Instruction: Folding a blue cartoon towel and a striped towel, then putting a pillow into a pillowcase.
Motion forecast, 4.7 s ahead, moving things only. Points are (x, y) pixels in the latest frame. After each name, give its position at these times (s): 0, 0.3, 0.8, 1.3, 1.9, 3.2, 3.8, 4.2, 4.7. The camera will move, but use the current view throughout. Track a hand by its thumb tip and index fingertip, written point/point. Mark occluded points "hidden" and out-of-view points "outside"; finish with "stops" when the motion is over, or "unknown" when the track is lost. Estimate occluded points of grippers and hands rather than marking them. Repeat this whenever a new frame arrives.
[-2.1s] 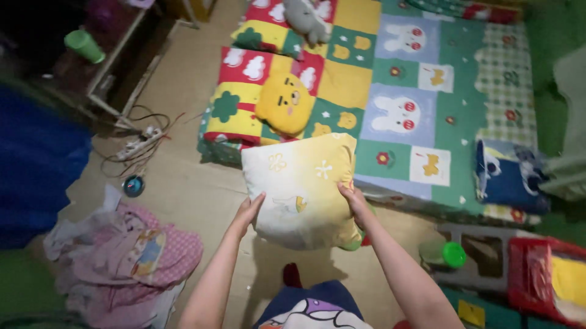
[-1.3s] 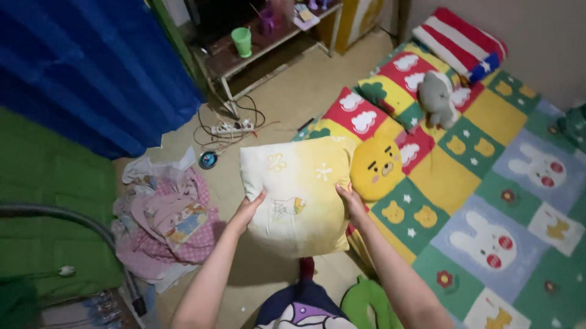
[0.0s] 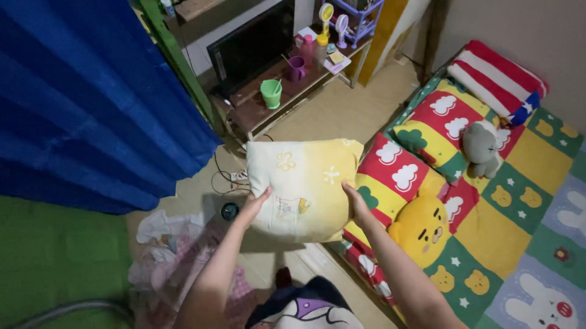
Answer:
pillow in yellow and white pillowcase: (300, 190) (286, 170) (291, 115) (315, 79) (345, 55) (411, 28) (422, 42) (408, 55) (402, 76)
left hand: (275, 187)/(262, 190) (260, 156)/(250, 166) (269, 94)/(261, 107) (292, 59)/(284, 69) (342, 29)/(334, 43) (416, 15)/(425, 16) (434, 38)/(446, 49) (415, 40)/(425, 58) (403, 67)/(410, 85)
right hand: (347, 184)/(343, 187) (332, 154)/(331, 159) (330, 104)/(332, 113) (353, 76)/(354, 89) (374, 59)/(376, 78) (437, 15)/(436, 48) (439, 25)/(424, 60) (406, 69)/(398, 75) (405, 35)/(410, 45)

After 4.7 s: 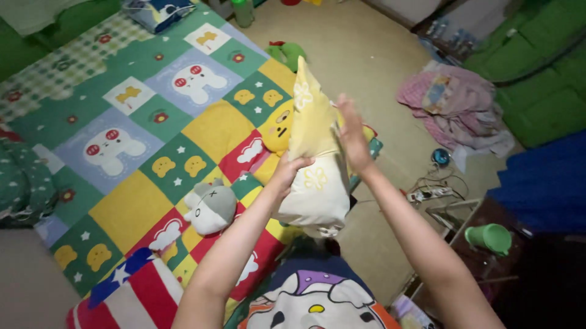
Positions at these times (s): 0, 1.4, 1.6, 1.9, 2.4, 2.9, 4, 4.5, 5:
pillow in yellow and white pillowcase: (313, 155) (322, 146) (318, 143) (317, 144) (326, 140) (337, 152) (341, 115) (337, 141) (335, 149)
left hand: (311, 163)/(304, 147) (311, 150)/(305, 135) (302, 137)/(305, 136) (297, 125)/(304, 128) (310, 126)/(314, 126) (325, 135)/(326, 135) (310, 138)/(306, 138) (314, 118)/(318, 122) (306, 122)/(318, 131)
right hand: (342, 129)/(342, 104) (360, 174)/(368, 167) (367, 140)/(370, 138) (321, 141)/(320, 119) (354, 150)/(348, 132) (377, 149)/(401, 115) (413, 92)/(406, 95) (342, 131)/(349, 112) (403, 133)/(407, 119)

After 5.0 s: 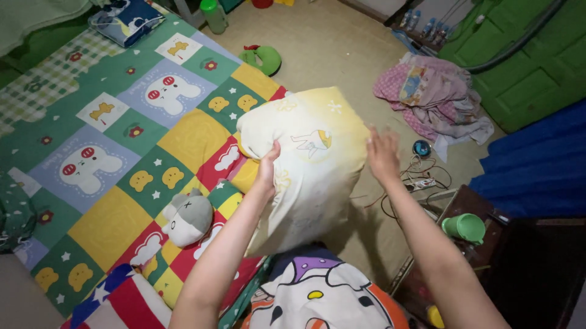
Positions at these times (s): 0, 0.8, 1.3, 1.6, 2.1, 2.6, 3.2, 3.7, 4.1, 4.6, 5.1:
pillow in yellow and white pillowcase: (304, 164) (299, 156) (303, 170) (302, 166) (304, 174) (315, 187) (316, 181) (309, 185) (308, 182) (312, 191) (328, 191)
left hand: (271, 141)/(286, 147) (268, 132)/(286, 142) (267, 136)/(282, 146) (258, 131)/(276, 142) (235, 128)/(258, 139) (278, 148)/(287, 153) (294, 139)/(308, 145) (284, 142)/(296, 147) (283, 134)/(298, 139) (281, 143)/(295, 150) (299, 139)/(313, 149)
right hand: (368, 144)/(372, 130) (302, 181)/(297, 158) (375, 151)/(368, 155) (362, 160)/(353, 153) (360, 143)/(358, 139) (383, 136)/(376, 134) (318, 160)/(311, 141) (367, 147)/(370, 140) (294, 179)/(288, 154) (364, 172)/(370, 164) (380, 161)/(375, 168)

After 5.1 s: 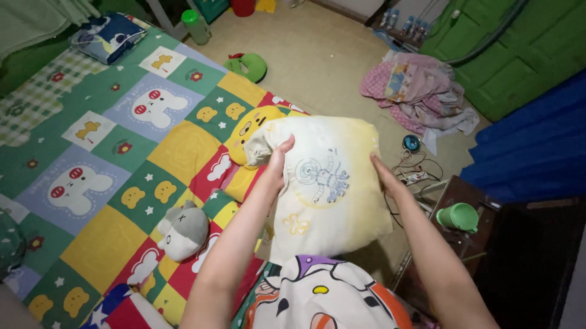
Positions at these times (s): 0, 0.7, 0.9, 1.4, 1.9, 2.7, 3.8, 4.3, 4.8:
pillow in yellow and white pillowcase: (322, 185) (328, 176) (328, 168) (327, 179) (305, 169) (309, 170) (317, 159) (317, 121) (324, 131)
left hand: (289, 134)/(304, 144) (259, 145)/(280, 158) (289, 160)/(286, 166) (300, 169)/(287, 160) (303, 153)/(291, 160) (278, 149)/(287, 155) (268, 130)/(275, 131) (244, 124)/(254, 132) (239, 134)/(236, 137)
right hand: (372, 151)/(368, 160) (376, 145)/(370, 143) (374, 135)/(369, 135) (369, 135)/(368, 144) (305, 172)/(302, 150) (363, 148)/(363, 141) (353, 195)/(372, 174) (356, 127)/(362, 125) (361, 131)/(367, 123)

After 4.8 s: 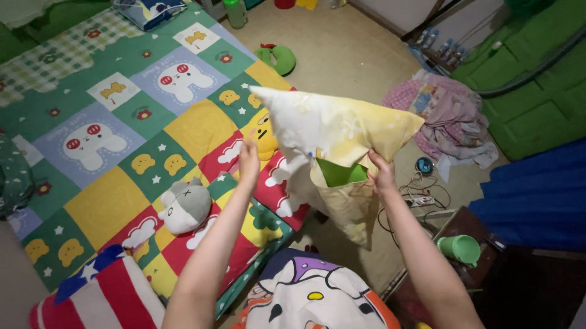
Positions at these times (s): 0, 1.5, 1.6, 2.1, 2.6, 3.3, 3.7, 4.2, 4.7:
pillow in yellow and white pillowcase: (335, 148) (369, 180) (364, 183) (346, 187) (327, 176) (314, 191) (313, 185) (318, 197) (320, 199)
left hand: (255, 140)/(250, 141) (310, 180)/(289, 156) (314, 187)/(306, 175) (334, 162)/(320, 155) (339, 150)/(320, 143) (297, 157)/(300, 162) (306, 154)/(308, 158) (309, 160)/(313, 168) (306, 161)/(308, 168)
right hand: (371, 153)/(377, 146) (432, 182)/(427, 182) (429, 187)/(423, 184) (414, 174)/(407, 173) (375, 155)/(390, 139) (364, 181)/(369, 176) (358, 150)/(360, 135) (327, 171)/(318, 151) (373, 188)/(375, 180)

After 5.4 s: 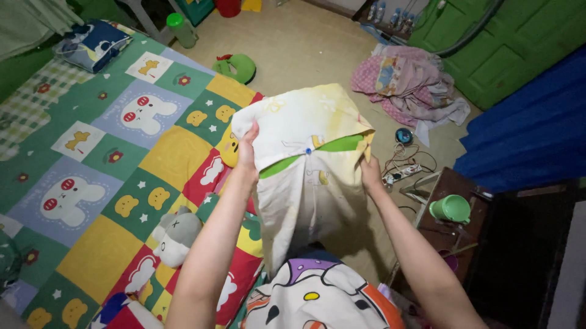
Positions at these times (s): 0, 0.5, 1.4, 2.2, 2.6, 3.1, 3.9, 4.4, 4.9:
pillow in yellow and white pillowcase: (307, 166) (314, 163) (300, 188) (310, 175) (308, 154) (307, 170) (303, 167) (300, 174) (298, 171)
left hand: (252, 121)/(268, 127) (249, 148)/(262, 156) (255, 150)/(255, 151) (254, 147)/(259, 158) (243, 148)/(249, 149) (270, 143)/(259, 155) (278, 142)/(274, 155) (263, 144)/(273, 154) (247, 141)/(261, 148)
right hand: (360, 152)/(357, 156) (371, 130)/(357, 135) (372, 147)/(370, 152) (375, 143)/(372, 143) (384, 143)/(379, 140) (373, 145)/(368, 145) (320, 155)/(322, 137) (352, 153)/(354, 142) (345, 160)/(351, 161)

